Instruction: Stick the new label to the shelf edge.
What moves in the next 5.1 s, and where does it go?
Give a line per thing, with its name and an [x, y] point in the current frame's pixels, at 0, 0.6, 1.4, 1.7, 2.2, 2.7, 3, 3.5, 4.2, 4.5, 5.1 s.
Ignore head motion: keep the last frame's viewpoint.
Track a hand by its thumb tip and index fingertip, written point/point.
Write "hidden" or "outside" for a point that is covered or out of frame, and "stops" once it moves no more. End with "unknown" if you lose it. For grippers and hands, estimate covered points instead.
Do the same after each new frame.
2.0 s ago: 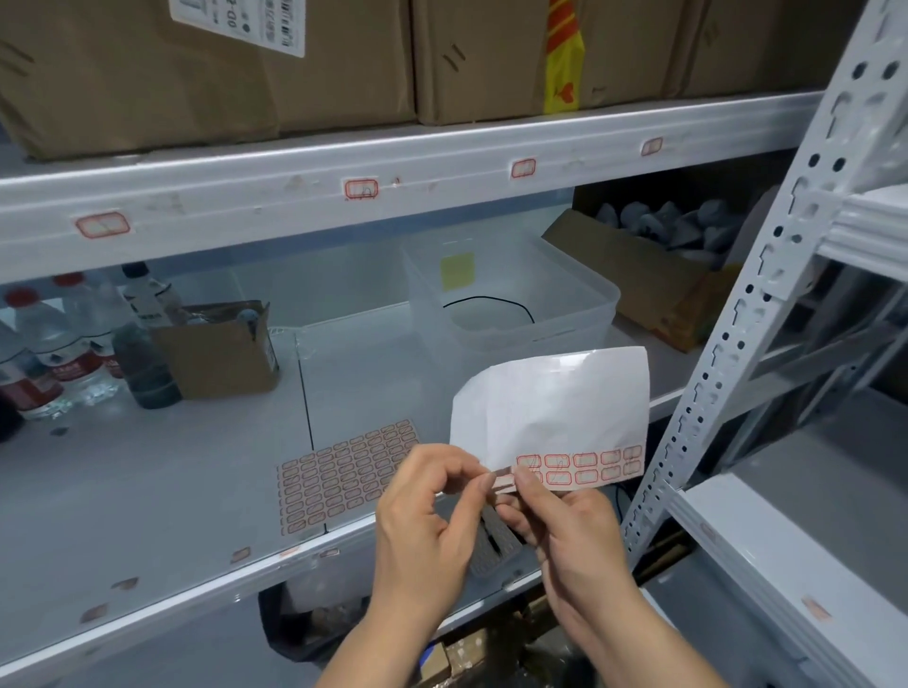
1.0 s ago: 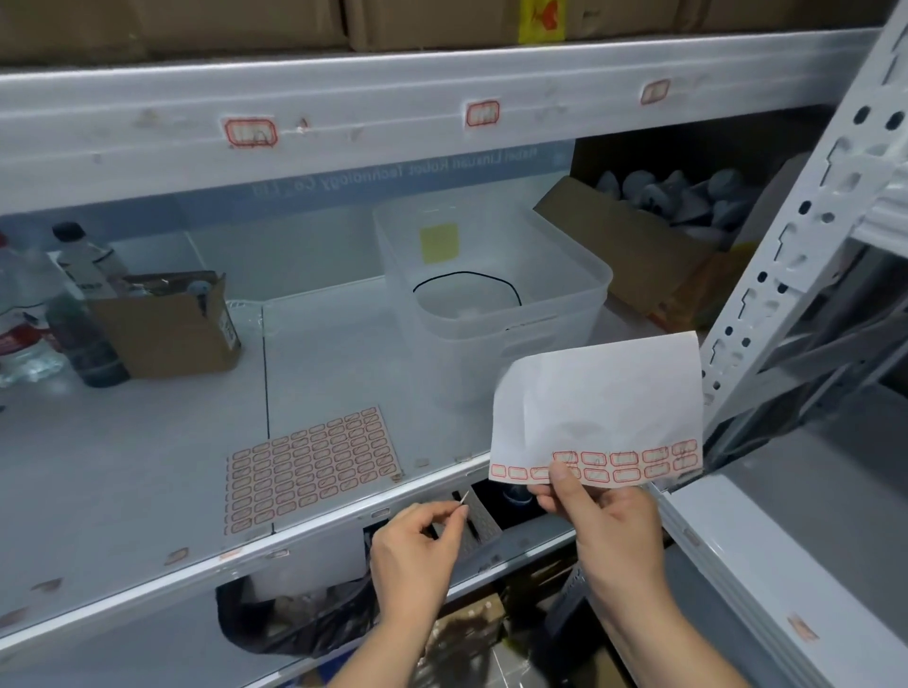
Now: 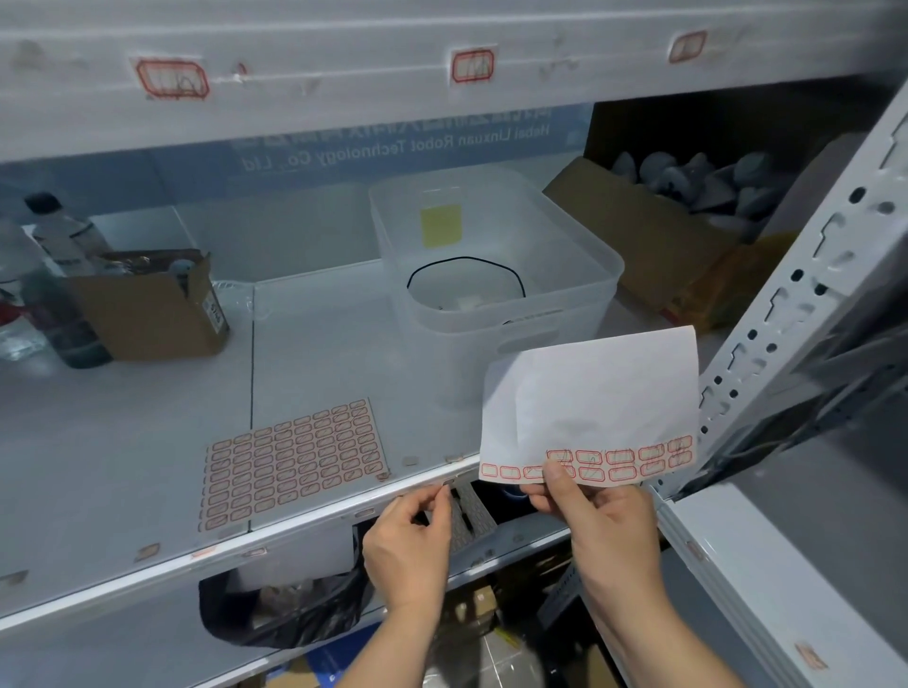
white backing sheet with a few red labels: [592, 406] [595, 410] [571, 415] [563, 423] [618, 436] [613, 435] [605, 430] [607, 431] [623, 431] [701, 440] [705, 438]
small red-bordered label: [559, 455] [559, 455] [559, 455] [559, 455] [559, 455] [498, 508] [503, 501] [543, 506] [536, 491] [518, 535] [544, 470]
left hand: [445, 492]/[441, 493] [439, 483]/[439, 496] [473, 494]/[473, 480] [502, 498]/[495, 476] [496, 503]/[494, 496] [490, 489]/[489, 485] [495, 491]/[491, 481] [520, 497]/[522, 504] [520, 486]/[513, 487] [519, 539]/[521, 536] [541, 482]/[547, 473]
right hand: [553, 469]/[543, 453] [559, 466]/[549, 446] [517, 476]/[518, 458] [501, 496]/[500, 469] [539, 499]/[489, 498] [527, 497]/[490, 498] [530, 488]/[493, 506] [564, 495]/[521, 493] [590, 485]/[547, 489] [656, 483]/[622, 501] [679, 487]/[640, 495]

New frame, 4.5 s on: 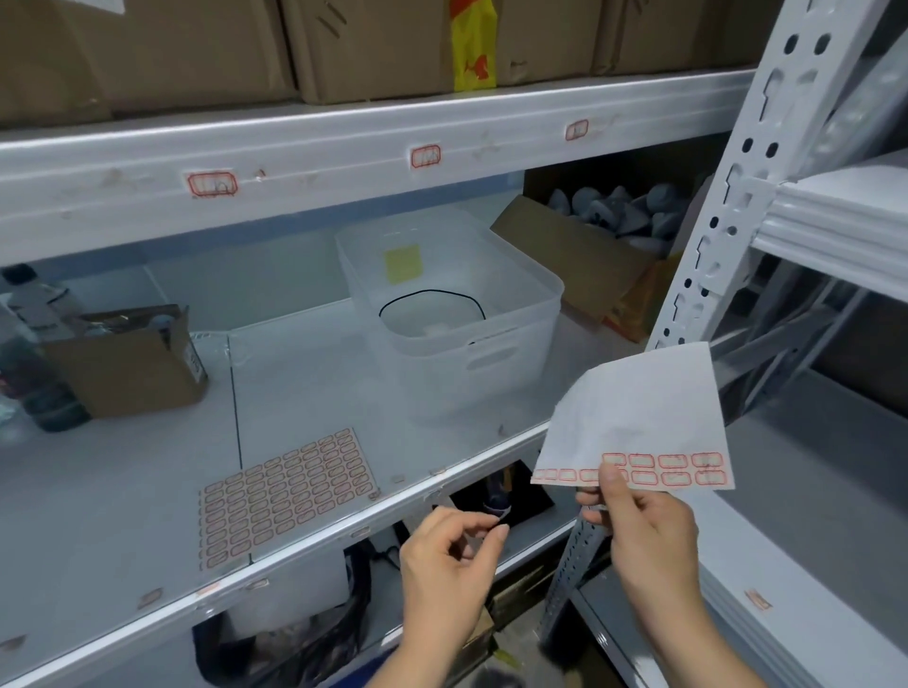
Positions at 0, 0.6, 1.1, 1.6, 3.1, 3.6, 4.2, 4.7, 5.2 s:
white backing sheet with a few red labels: [637, 421] [643, 421] [631, 421] [621, 420] [517, 410] [359, 432] [252, 474] [259, 483] [276, 496]
small red-bordered label: [499, 521] [515, 471] [502, 464] [499, 458] hidden hidden hidden hidden hidden
left hand: [502, 530]/[503, 525] [517, 482]/[521, 472] [506, 475]/[503, 464] [506, 459]/[507, 462] [408, 474]/[441, 485] [282, 503]/[279, 506] [162, 534]/[140, 590] [185, 536]/[161, 513] [205, 533]/[193, 506]
right hand: [607, 462]/[583, 482] [626, 463]/[599, 477] [617, 464]/[592, 479] [604, 463]/[584, 482] [505, 459]/[482, 478] [401, 477]/[393, 490] [343, 466]/[333, 478] [340, 468]/[347, 437] [347, 480]/[340, 455]

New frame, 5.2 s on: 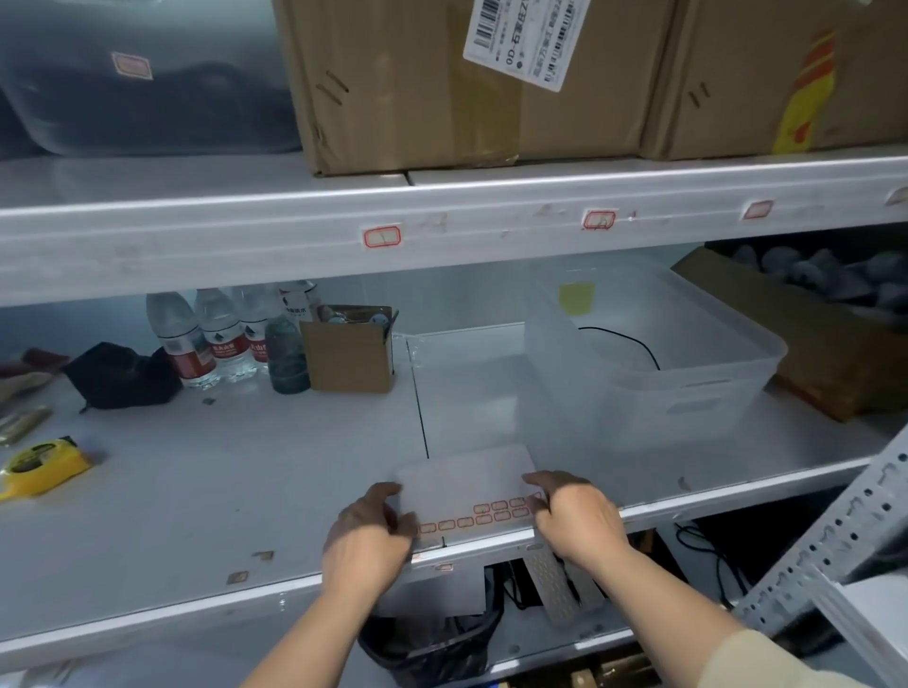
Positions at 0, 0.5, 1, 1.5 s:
left hand: [411, 507]/[399, 480] [408, 507]/[404, 482] [404, 509]/[403, 490] [449, 490]/[457, 494]
right hand: [532, 492]/[521, 467] [530, 500]/[517, 475] [531, 499]/[517, 472] [525, 491]/[528, 490]

